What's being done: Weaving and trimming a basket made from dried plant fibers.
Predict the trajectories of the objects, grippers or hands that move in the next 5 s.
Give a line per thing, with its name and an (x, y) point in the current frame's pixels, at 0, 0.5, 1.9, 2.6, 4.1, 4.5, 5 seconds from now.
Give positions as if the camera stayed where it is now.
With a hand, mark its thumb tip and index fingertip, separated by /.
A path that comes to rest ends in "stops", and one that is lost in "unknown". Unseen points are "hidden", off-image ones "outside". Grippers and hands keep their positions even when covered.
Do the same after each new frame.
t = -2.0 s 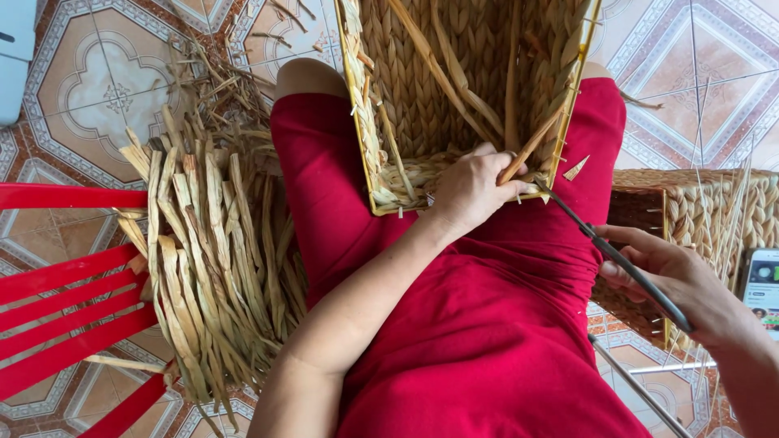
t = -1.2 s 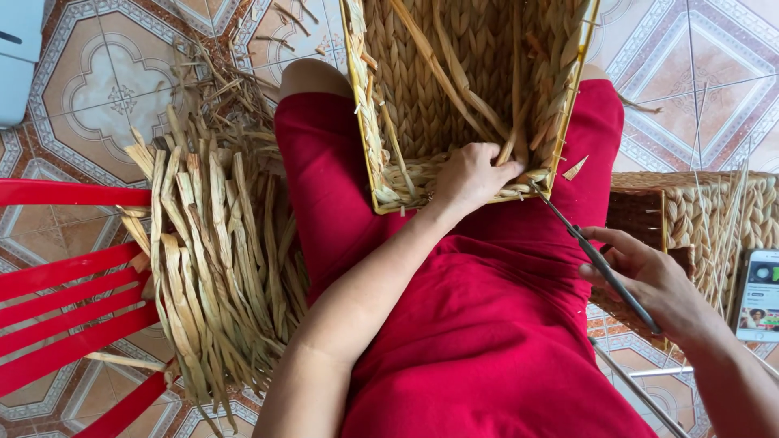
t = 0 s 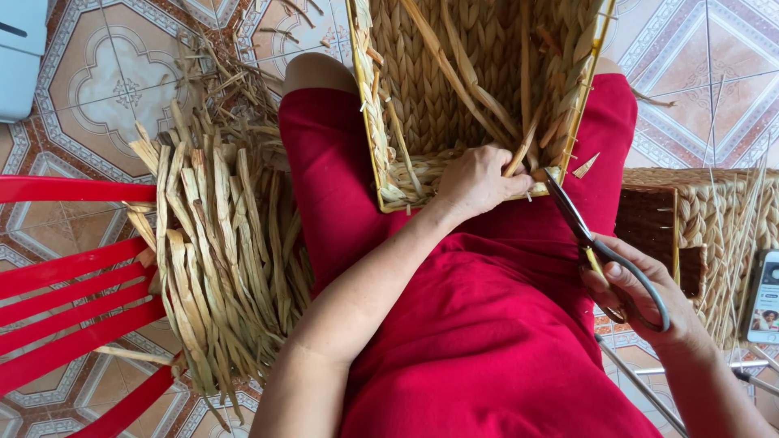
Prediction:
black-handled scissors: (588, 242) (592, 244) (604, 248) (595, 237) (586, 204) (567, 205) (588, 210)
bunch of dried fiber strands: (526, 142) (520, 135) (534, 151) (524, 127) (541, 128) (526, 117) (494, 105)
left hand: (531, 186)/(513, 183) (521, 171)/(507, 174) (535, 184)/(530, 178) (533, 161)/(506, 171) (531, 152)/(526, 148) (522, 147)/(515, 147) (504, 136)/(488, 155)
right hand: (610, 267)/(585, 241) (591, 283)/(598, 240) (610, 303)/(613, 251) (594, 263)/(593, 215) (586, 247)/(589, 189) (580, 239)/(573, 192) (592, 258)/(597, 191)

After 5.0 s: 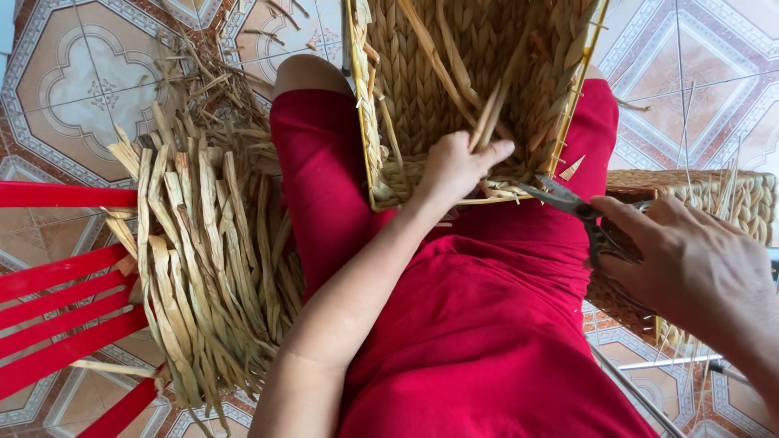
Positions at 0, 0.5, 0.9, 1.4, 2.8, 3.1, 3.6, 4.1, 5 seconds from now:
woven rectangular basket: (470, 85) (474, 81) (471, 81) (492, 73) (492, 73) (452, 79) (430, 80) (441, 79) (452, 77)
black-handled scissors: (588, 215) (585, 211) (543, 191) (633, 163) (558, 236) (547, 223) (544, 214) (533, 203) (551, 201)
bunch of dried fiber strands: (493, 109) (494, 108) (496, 107) (339, 72) (618, 158) (521, 174) (491, 163) (507, 157) (516, 105)
left hand: (503, 141)/(486, 159) (491, 150)/(478, 155) (495, 150)/(476, 151) (390, 120)/(387, 107) (621, 171)/(616, 155) (503, 180)/(494, 178) (474, 157)/(463, 153) (492, 156)/(480, 149) (511, 105)/(495, 110)
right hand: (592, 264)/(596, 197) (593, 255)/(594, 192) (550, 221)/(550, 181) (594, 209)/(634, 161) (551, 274)/(560, 222) (550, 254)/(555, 209) (545, 243)/(548, 200) (537, 230)/(539, 191) (551, 243)/(559, 189)

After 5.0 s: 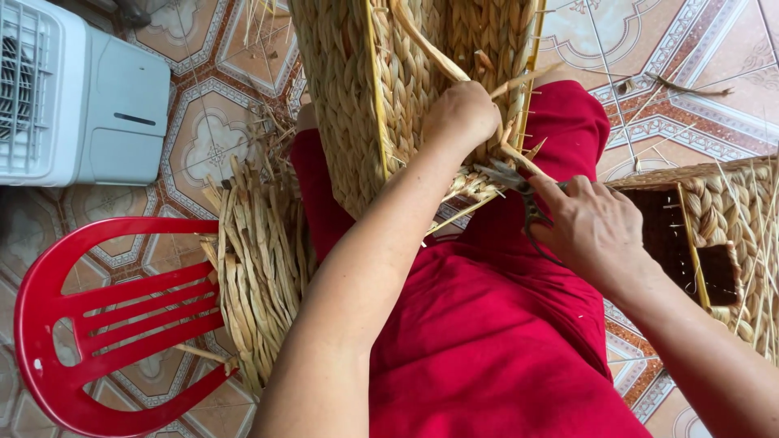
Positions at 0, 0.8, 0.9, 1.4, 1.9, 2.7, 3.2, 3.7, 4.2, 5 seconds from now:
woven rectangular basket: (416, 91) (414, 90) (414, 90) (381, 106) (381, 106) (381, 106) (419, 103) (445, 92) (456, 84) (446, 113)
black-handled scissors: (526, 189) (512, 184) (511, 185) (502, 205) (511, 222) (515, 221) (508, 207) (506, 210) (504, 205) (523, 218)
bunch of dried fiber strands: (497, 103) (498, 107) (499, 107) (510, 100) (88, 281) (236, 264) (232, 243) stops
left hand: (482, 104)/(473, 111) (483, 118)/(471, 129) (487, 113)/(475, 128) (481, 101)/(480, 100) (70, 287)/(66, 286) (227, 219)/(183, 194) (370, 194)/(341, 137) (377, 180)/(361, 134) (464, 164)/(480, 130) (442, 156)/(443, 170)
right hand: (532, 232)/(533, 176) (519, 221)/(520, 168) (521, 221)/(519, 170) (508, 243)/(510, 188) (514, 255)/(517, 207) (518, 252)/(517, 204) (511, 245)/(515, 195) (512, 250)/(513, 196) (512, 250)/(511, 194) (531, 252)/(526, 203)

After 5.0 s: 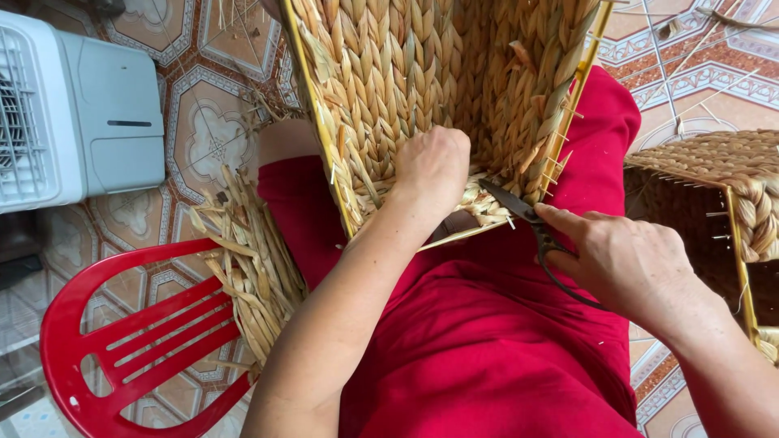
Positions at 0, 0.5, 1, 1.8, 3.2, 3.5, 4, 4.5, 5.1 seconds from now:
woven rectangular basket: (438, 103) (445, 102) (443, 101) (449, 96) (452, 88) (447, 90) (449, 92) (448, 100) (449, 101)
black-handled scissors: (539, 221) (539, 217) (537, 215) (513, 204) (506, 209) (512, 210) (512, 212) (577, 235) (510, 221)
left hand: (440, 152)/(443, 166) (440, 178)/(426, 184) (450, 165)/(455, 171) (451, 142)/(451, 150) (449, 151)/(449, 155) (451, 154)/(447, 157) (455, 164)/(448, 172) (443, 147)/(450, 151) (435, 158)/(432, 159)
right hand: (550, 261)/(541, 202) (550, 251)/(543, 209) (551, 245)/(543, 205) (512, 248)/(521, 186) (510, 234)/(492, 191) (523, 236)/(510, 190) (521, 239)/(506, 194) (589, 274)/(576, 218) (509, 276)/(516, 200)

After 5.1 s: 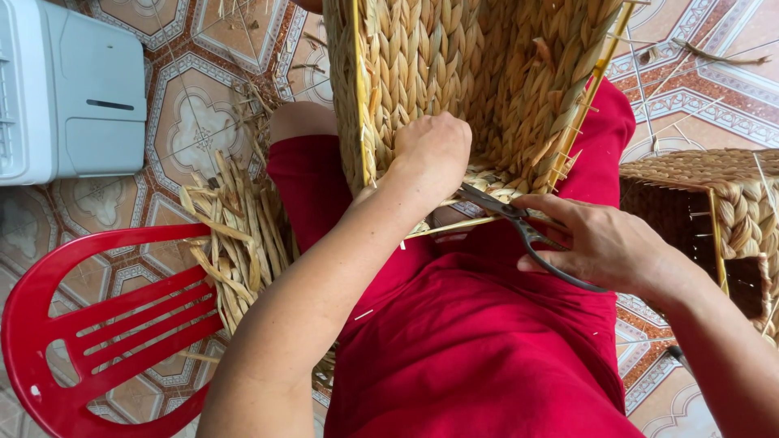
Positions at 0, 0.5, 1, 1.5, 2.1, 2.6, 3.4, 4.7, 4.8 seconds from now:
black-handled scissors: (517, 217) (532, 216) (511, 215) (506, 205) (537, 197) (535, 195) (494, 199) (480, 196) (481, 196)
left hand: (445, 153)/(442, 154) (443, 165)/(441, 166) (441, 157)/(441, 157) (442, 147)/(443, 153) (443, 159)/(440, 158) (438, 173)/(432, 163) (447, 148)/(451, 151) stops
right hand: (515, 268)/(523, 197) (538, 262)/(541, 197) (525, 247)/(515, 199) (504, 253)/(508, 183) (542, 242)/(549, 185) (543, 226)/(545, 186) (500, 227)/(501, 182) (487, 223)/(485, 178) (488, 219)/(484, 180)

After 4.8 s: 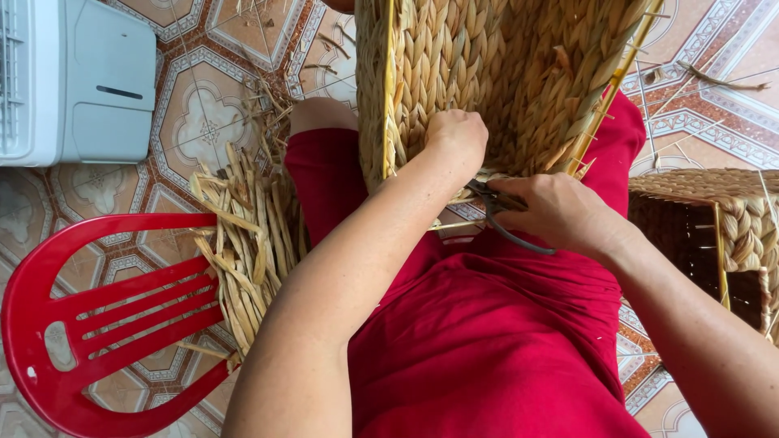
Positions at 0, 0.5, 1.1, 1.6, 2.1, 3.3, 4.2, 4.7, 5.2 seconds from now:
woven rectangular basket: (491, 97) (487, 100) (484, 99) (481, 103) (495, 107) (495, 108) (493, 104) (498, 94) (450, 73)
black-handled scissors: (491, 198) (578, 237) (528, 206) (557, 240) (489, 243) (486, 246) (536, 244) (524, 222) (615, 137)
left hand: (458, 151)/(458, 147) (488, 149)/(490, 150) (483, 137)/(484, 143) (432, 190)/(432, 170) (435, 197)/(443, 177) (422, 203)/(429, 194) (245, 69)/(243, 65) unknown
right hand: (497, 221)/(494, 183) (583, 293)/(589, 224) (534, 238)/(536, 192) (562, 295)/(564, 235) (505, 294)/(486, 227) (500, 294)/(483, 225) (542, 280)/(540, 235) (513, 247)/(520, 203) (588, 186)/(617, 120)

